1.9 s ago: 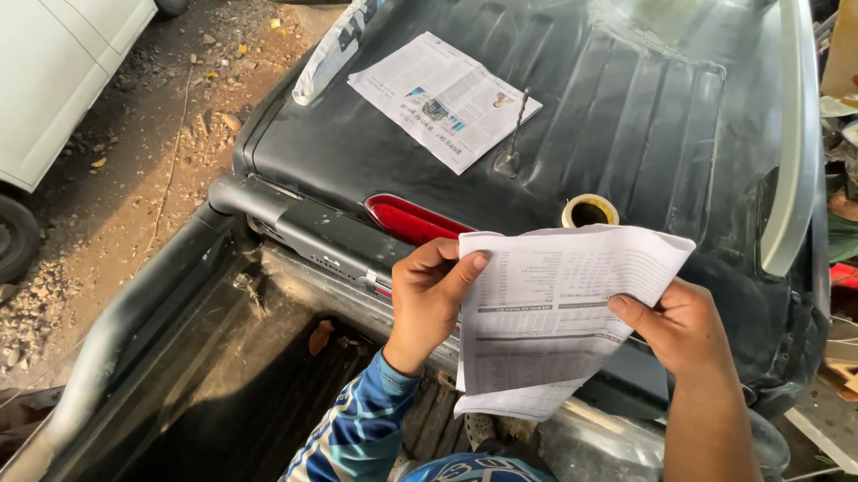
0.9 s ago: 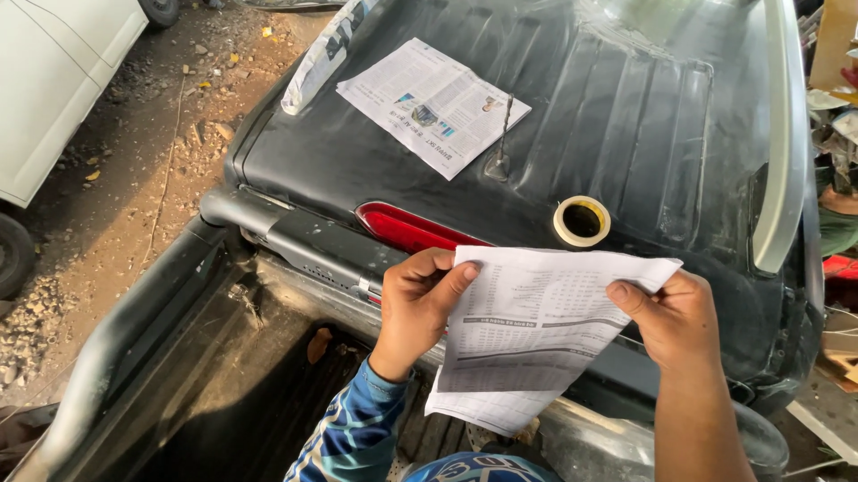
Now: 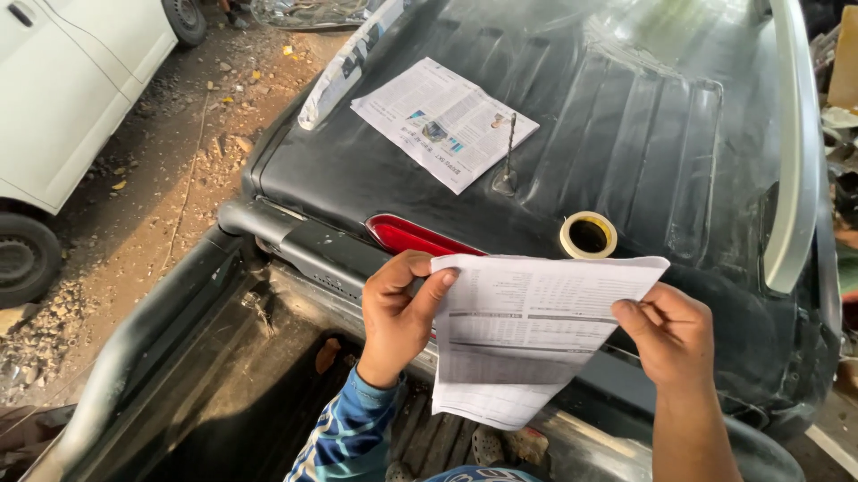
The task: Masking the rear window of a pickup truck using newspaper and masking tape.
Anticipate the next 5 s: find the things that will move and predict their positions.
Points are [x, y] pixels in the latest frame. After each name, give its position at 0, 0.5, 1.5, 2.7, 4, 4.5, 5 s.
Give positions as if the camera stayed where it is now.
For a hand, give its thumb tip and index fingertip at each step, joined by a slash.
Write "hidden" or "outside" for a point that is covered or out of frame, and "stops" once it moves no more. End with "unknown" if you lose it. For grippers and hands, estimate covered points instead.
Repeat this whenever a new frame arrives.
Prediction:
newspaper sheet with tables and red advert: [526, 332] [442, 339] [260, 464] [79, 481] outside outside outside
left hand: [452, 275]/[450, 271] [331, 313]/[330, 310] [181, 458]/[176, 440] outside [197, 458]/[178, 480] [176, 467]/outside outside
right hand: [623, 307]/[621, 284] [516, 294]/[515, 290] [304, 405]/[310, 403] [352, 397]/[359, 401] [233, 441]/[227, 419] [233, 442]/[218, 439] [347, 418]/[356, 412]

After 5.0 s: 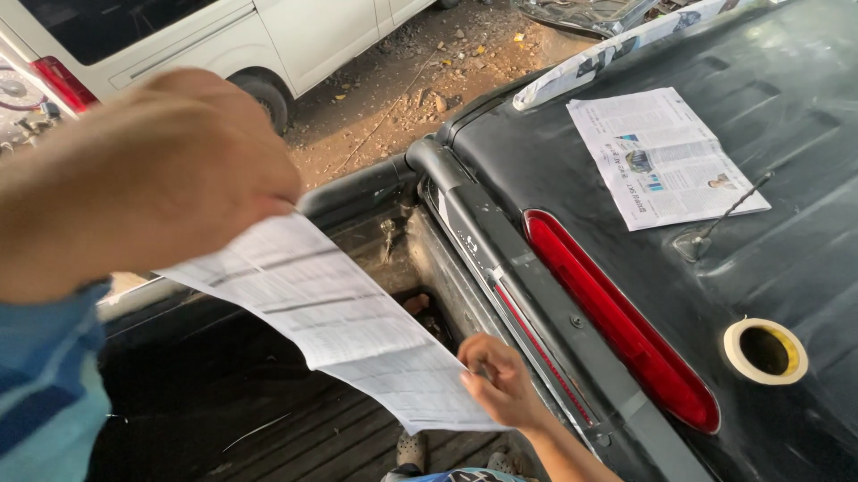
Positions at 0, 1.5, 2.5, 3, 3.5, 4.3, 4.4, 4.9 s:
newspaper sheet with tables and red advert: [335, 315] [352, 268] [460, 315] [458, 278] [463, 298] [480, 311] [485, 326] [496, 340]
left hand: [271, 194]/[284, 197] [426, 299]/[414, 298] [391, 312]/[396, 285] [474, 333]/[472, 322] [406, 327]/[404, 313] [463, 234]/[461, 232] [470, 245]/[472, 248] [496, 271]/[497, 273]
right hand: [466, 378]/[478, 379] [424, 305]/[427, 311] [524, 301]/[513, 301] [454, 348]/[477, 296] [546, 303]/[537, 302] [577, 279]/[654, 266] [527, 268]/[562, 233] [522, 267]/[522, 265]

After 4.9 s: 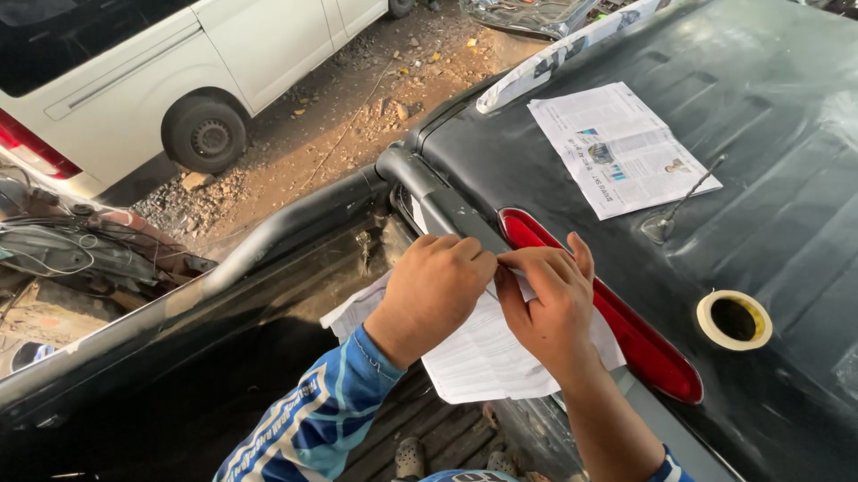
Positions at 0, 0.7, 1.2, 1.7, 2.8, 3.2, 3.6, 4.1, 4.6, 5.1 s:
newspaper sheet with tables and red advert: [483, 341] [445, 347] [418, 358] [389, 336] [383, 336] [386, 319] [377, 309] [402, 322] [422, 330] [409, 333]
left hand: [477, 274]/[478, 275] [441, 292]/[430, 287] [346, 333]/[346, 321] [259, 313]/[257, 300] [265, 293]/[262, 287] [237, 283]/[229, 280] [263, 310]/[227, 270] [303, 331]/[306, 313] [254, 306]/[261, 315] [319, 353]/[318, 326]
right hand: [502, 267]/[501, 265] [496, 310]/[500, 301] [483, 350]/[475, 323] [533, 270]/[525, 261] [514, 326]/[508, 313] [525, 315]/[521, 299] [523, 317]/[517, 313] [533, 329]/[529, 321] [578, 279]/[577, 274] [547, 339]/[541, 317]

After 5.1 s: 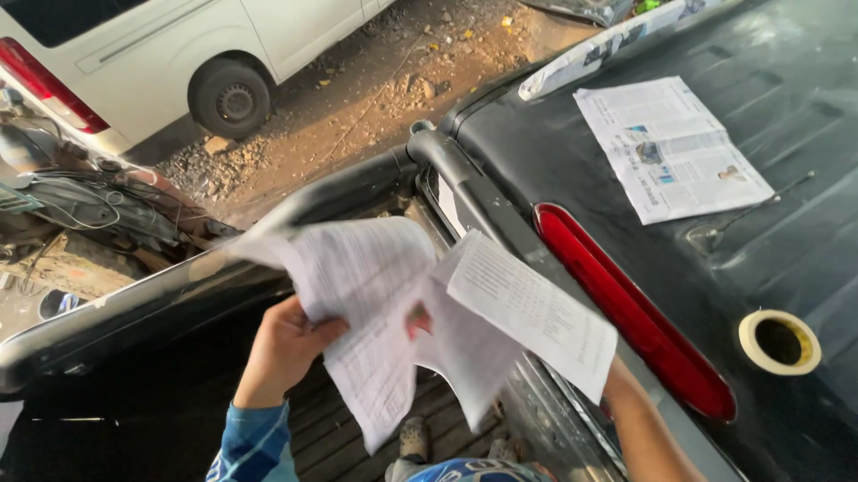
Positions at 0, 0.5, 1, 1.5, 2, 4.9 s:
newspaper sheet with tables and red advert: [429, 315] [451, 305] [471, 311] [466, 322] [294, 284] [461, 312]
torn newspaper half with tables: hidden hidden hidden hidden [611, 298] [801, 286]
folded newspaper with color photos: [669, 149] [669, 149] [669, 149] [669, 149] [669, 149] [727, 178]
left hand: [342, 325]/[342, 298] [318, 298]/[317, 296] [337, 313]/[340, 303] [322, 280]/[322, 287] [233, 279]/[243, 292] [448, 339]/[439, 330]
right hand: [563, 334]/[558, 311] [555, 343]/[552, 322] [601, 315]/[603, 300] [600, 304]/[595, 299] [673, 311]/[672, 306] [814, 212]/[818, 207]

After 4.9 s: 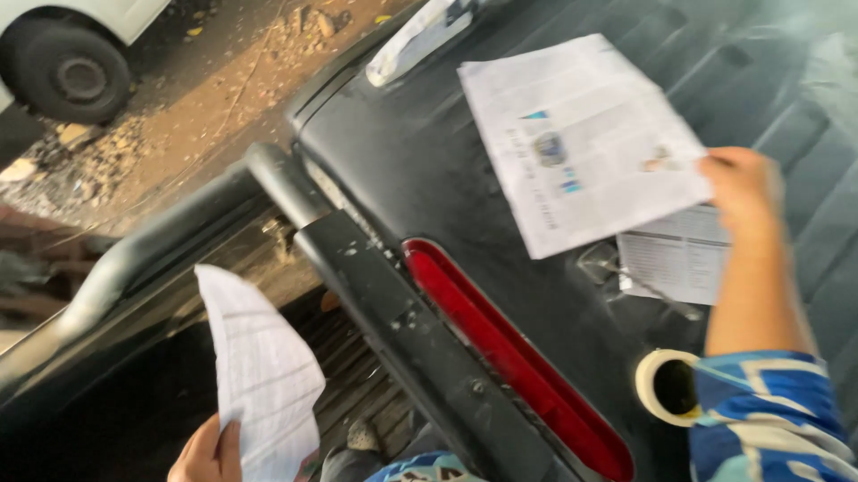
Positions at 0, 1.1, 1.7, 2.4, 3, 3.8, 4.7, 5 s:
newspaper sheet with tables and red advert: [265, 375] [391, 440] [450, 346] [438, 324] [442, 308] [420, 285] stops
folded newspaper with color photos: [583, 141] [586, 185] stops
roll of masking tape: [673, 387] [673, 387] [673, 387] [491, 299] [477, 250] [435, 259] [448, 231] [446, 228]
left hand: [233, 426]/[222, 416] [307, 294]/[308, 283] [440, 283]/[448, 239] [434, 293]/[444, 249] [338, 212]/[337, 180] [419, 239]/[419, 237] [398, 164]/[396, 167] [395, 165]/[391, 168]
right hand: [700, 165]/[708, 155] [537, 477]/[550, 463] [576, 416]/[594, 402] [502, 340]/[506, 314] [482, 277]/[482, 264] [443, 294]/[449, 277] [447, 239]/[444, 218] [445, 234]/[442, 213]

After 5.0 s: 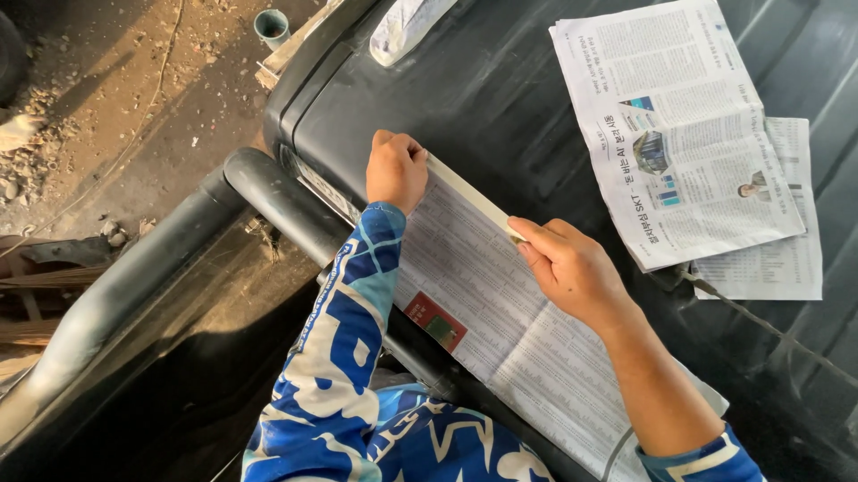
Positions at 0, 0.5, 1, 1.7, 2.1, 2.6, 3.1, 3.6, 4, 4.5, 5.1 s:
roll of masking tape: [524, 240] [527, 239] [564, 270] [513, 245] [629, 343] [786, 416] [804, 417] [823, 418] [840, 420] hidden hidden
left hand: [423, 151]/[419, 155] [445, 187]/[434, 151] [448, 186]/[432, 147] [526, 260]/[509, 213] [523, 249]/[505, 200] [595, 314]/[558, 254] [693, 422]/[674, 350] [704, 418]/[678, 350] [700, 422]/[688, 352] [698, 420]/[689, 347] [708, 412]/[697, 343]
right hand: [523, 244]/[513, 218] [532, 234]/[521, 209] [531, 233]/[533, 240] [522, 250]/[520, 187] [642, 344]/[639, 301] [784, 397]/[765, 361] [732, 371]/[714, 348] [735, 371]/[716, 361] [807, 398]/[768, 362] [748, 379]/[718, 353] [742, 382]/[721, 365]

